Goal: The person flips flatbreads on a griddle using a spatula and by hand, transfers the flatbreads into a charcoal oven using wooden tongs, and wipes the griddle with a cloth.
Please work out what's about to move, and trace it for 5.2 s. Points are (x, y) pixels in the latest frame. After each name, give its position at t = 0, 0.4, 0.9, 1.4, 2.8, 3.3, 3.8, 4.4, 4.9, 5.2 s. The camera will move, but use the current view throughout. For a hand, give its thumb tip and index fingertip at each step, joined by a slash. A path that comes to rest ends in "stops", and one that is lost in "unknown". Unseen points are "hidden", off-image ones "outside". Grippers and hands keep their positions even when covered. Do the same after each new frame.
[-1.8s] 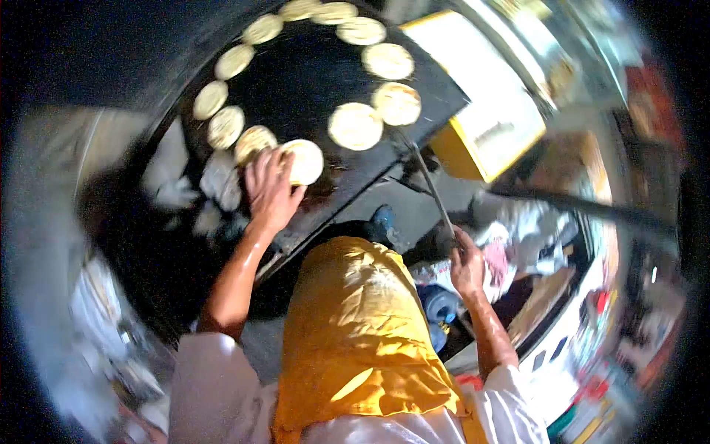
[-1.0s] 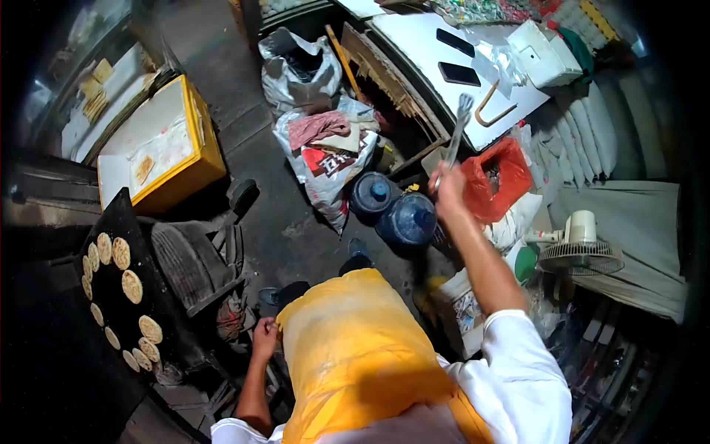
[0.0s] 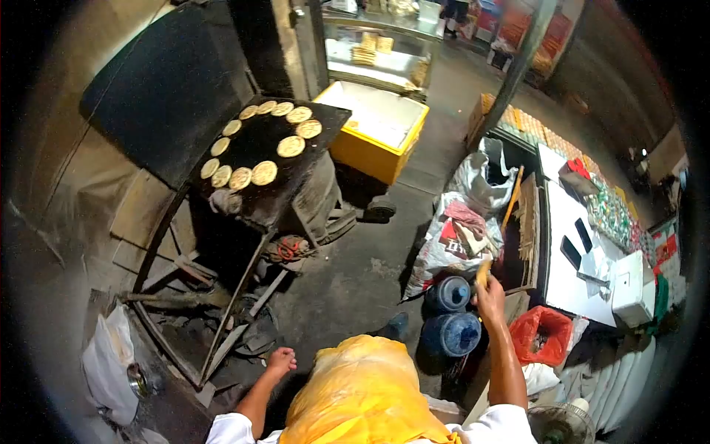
wooden tongs: (484, 277) (373, 158) (370, 233) (368, 354) (243, 255) (224, 254) (237, 193) (249, 166) (241, 200) (215, 225)
gray cloth: (225, 201) (225, 201) (225, 201) (226, 201) (160, 323) (163, 330) (163, 330) hidden hidden hidden
black griddle plate: (266, 150) (266, 150) (266, 150) (261, 161) (201, 266) (204, 274) stops
round flatbread: (308, 129) (308, 129) (308, 129) (308, 129) (308, 129) (239, 271) (250, 212) (247, 191) stops
round flatbread: (298, 114) (298, 114) (298, 114) (298, 114) (298, 114) (298, 114) (298, 114) (298, 114) (298, 114) (226, 245)
left hand: (295, 352)/(294, 350) (274, 358)/(276, 357) (218, 249)/(223, 249) (229, 196)/(227, 189) (155, 308)/(159, 314) (288, 395)/(295, 395) (275, 352)/(280, 349) (298, 320)/(303, 323) (304, 333)/(306, 334) (287, 342)/(293, 344)
right hand: (478, 282)/(479, 284) (405, 253)/(402, 247) (392, 267)/(392, 266) (373, 377)/(379, 382) (277, 275)/(283, 275) (255, 261)/(263, 262) (264, 204)/(272, 213) (261, 177)/(257, 182) (270, 206)/(280, 216) (242, 236)/(250, 242)

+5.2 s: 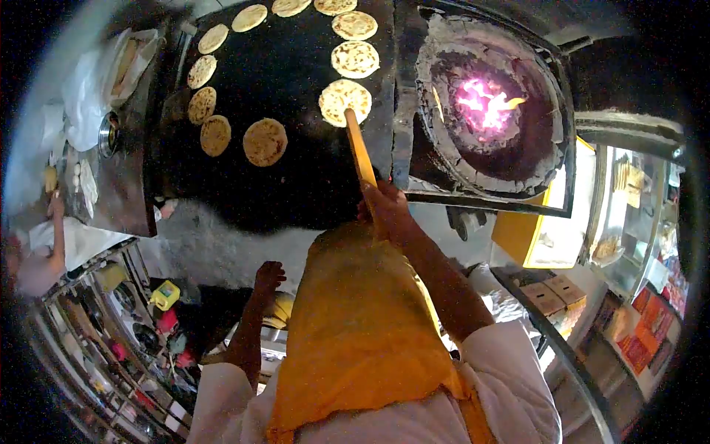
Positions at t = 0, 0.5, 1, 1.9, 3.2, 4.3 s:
wooden tongs: (363, 164) (480, 209) (483, 183) (305, 188) (514, 192) (469, 197)
round flatbread: (345, 102) (470, 145) (462, 137) hidden (454, 141) (454, 141)
round flatbread: (265, 142) (265, 142) (265, 142) (262, 142) (484, 157) (481, 161)
round flatbread: (355, 59) (355, 59) (355, 59) (355, 59) (355, 59) (454, 141)
left hand: (279, 264)/(281, 265) (294, 251)/(299, 256) (305, 258)/(313, 260) (273, 279)/(276, 276) (308, 273)/(314, 276) (271, 264)/(279, 267)
right hand: (370, 187)/(368, 199) (489, 222)/(472, 228) (488, 182)/(477, 189) (311, 201)/(317, 208) (514, 198)/(510, 207) (476, 216)/(470, 224)

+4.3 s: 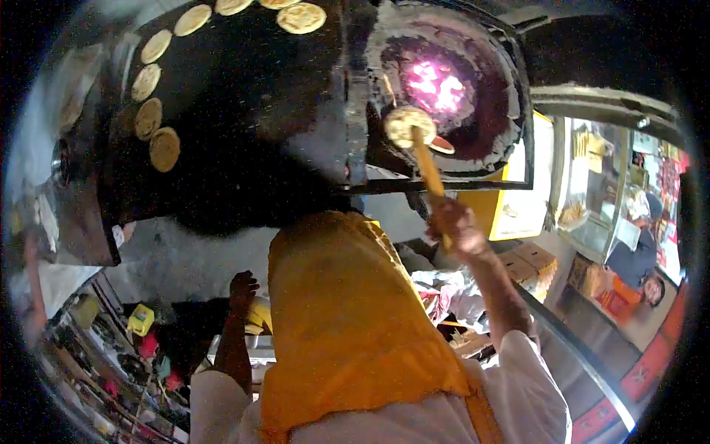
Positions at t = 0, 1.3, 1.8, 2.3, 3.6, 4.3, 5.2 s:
wooden tongs: (430, 183) (435, 186) (189, 187) (459, 176) (333, 118) (441, 163) (515, 136)
round flatbread: (409, 127) (465, 142) stops
round flatbread: (164, 149) (164, 149) (162, 151) (432, 124) (483, 128) stops
round flatbread: (301, 18) (301, 18) (301, 18) (301, 18) (301, 18) (422, 110) (489, 102)
left hand: (238, 273)/(246, 274) (262, 276)/(270, 273) (243, 299)/(248, 299) (245, 270)/(250, 269) (247, 282)/(255, 279) (249, 269)/(256, 271) (268, 269)/(273, 269)
right hand: (439, 201)/(433, 210) (461, 220)/(452, 215) (196, 200)/(210, 203) (461, 204)/(459, 203) (348, 133)/(347, 147) (452, 190)/(446, 189) (510, 153)/(513, 153)

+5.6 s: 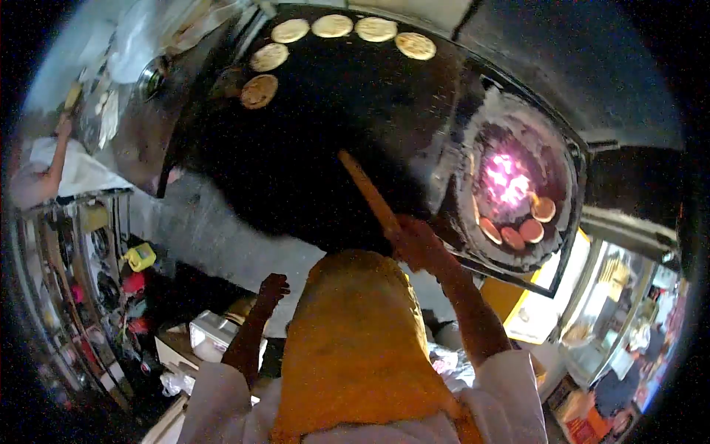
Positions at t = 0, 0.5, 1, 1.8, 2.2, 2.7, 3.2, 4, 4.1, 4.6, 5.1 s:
wooden tongs: (372, 198) (286, 147) (550, 258) (568, 214) (435, 158) (421, 101) (570, 213) (569, 154) (530, 148) (366, 61) (449, 182)
round flatbread: (259, 91) (268, 105) (548, 205) (547, 184) stops
round flatbread: (415, 46) (415, 46) (415, 46) (415, 46) (415, 46) (414, 60) (556, 176) (539, 158) stops
round flatbread: (375, 29) (375, 29) (375, 29) (375, 29) (375, 29) (375, 29) (375, 29) (375, 29) (375, 29) (376, 26) (466, 126)
left hand: (279, 277)/(284, 278) (257, 304)/(267, 305) (296, 267)/(301, 270) (288, 283)/(297, 287) (281, 266)/(286, 266) (257, 270)/(263, 273) (312, 278)/(317, 279) (289, 297)/(293, 296) (275, 283)/(281, 281) (221, 253)/(229, 257) (254, 224)/(259, 230)
right hand: (394, 228)/(393, 232) (286, 167)/(298, 166) (546, 273)/(543, 269) (565, 228)/(567, 226) (452, 186)/(446, 189) (429, 112)/(426, 118) (569, 230)/(571, 225) (564, 191)/(562, 182) (539, 185)/(532, 178) (364, 66)/(359, 77) (448, 189)/(435, 190)

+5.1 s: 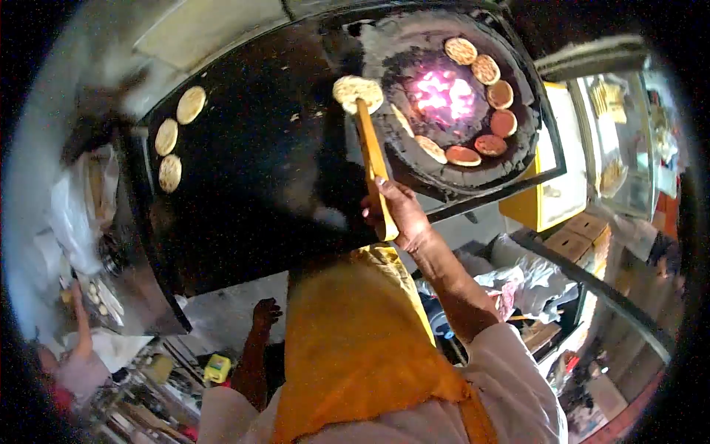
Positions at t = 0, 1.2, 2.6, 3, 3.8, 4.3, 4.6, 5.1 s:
wooden tongs: (375, 169) (244, 171) (473, 51) (465, 17) (186, 218) (321, 149) (381, 79) (370, 89)
round flatbread: (357, 94) (388, 91) stops
round flatbread: (191, 104) (191, 104) (438, 51) (430, 45) stops
round flatbread: (170, 173) (170, 173) (170, 173) (170, 173) (174, 172) (335, 70) (392, 55) (388, 65)
left hand: (267, 300)/(275, 300) (271, 323)/(279, 322) (334, 324)/(338, 321) (337, 329)/(342, 326) (263, 340)/(267, 341) (238, 297)/(241, 302) (246, 292)/(249, 292) (243, 308)/(250, 314)
right hand: (377, 177)/(369, 185) (249, 186)/(263, 189) (497, 59)/(490, 47) (485, 38)/(482, 23) (188, 223)/(199, 231) (328, 148)/(311, 157) (394, 75)/(376, 71) (382, 86)/(354, 87)

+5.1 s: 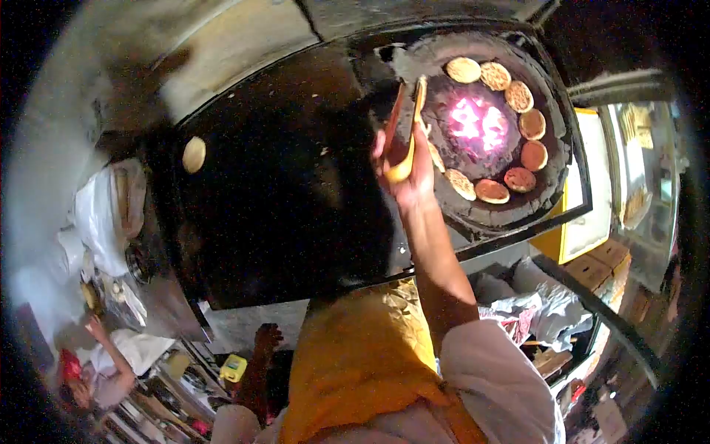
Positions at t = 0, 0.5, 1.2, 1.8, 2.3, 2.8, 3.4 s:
wooden tongs: (404, 131) (202, 213) (421, 172) (465, 79) (555, 54) (449, 360) (460, 337)
gray cloth: (190, 235) (190, 235) (190, 235) hidden hidden (192, 232) (227, 217)
black griddle plate: (288, 183) (288, 183) (288, 183) (288, 183) (288, 183) (293, 182) (325, 171)
round flatbread: (194, 154) (190, 158) (385, 106) (444, 87) (437, 77) stops
left hand: (267, 324)/(274, 329) (274, 355)/(279, 353) (270, 329)/(274, 332) (304, 356)/(312, 356) (265, 330)/(270, 328) (178, 227)/(173, 225) (222, 206)/(228, 206)
right hand: (416, 128)/(387, 128) (201, 220)/(214, 226) (437, 202)/(440, 194) (507, 59)/(495, 52) (558, 78)/(575, 69) (444, 368)/(460, 360) (453, 357)/(452, 352)

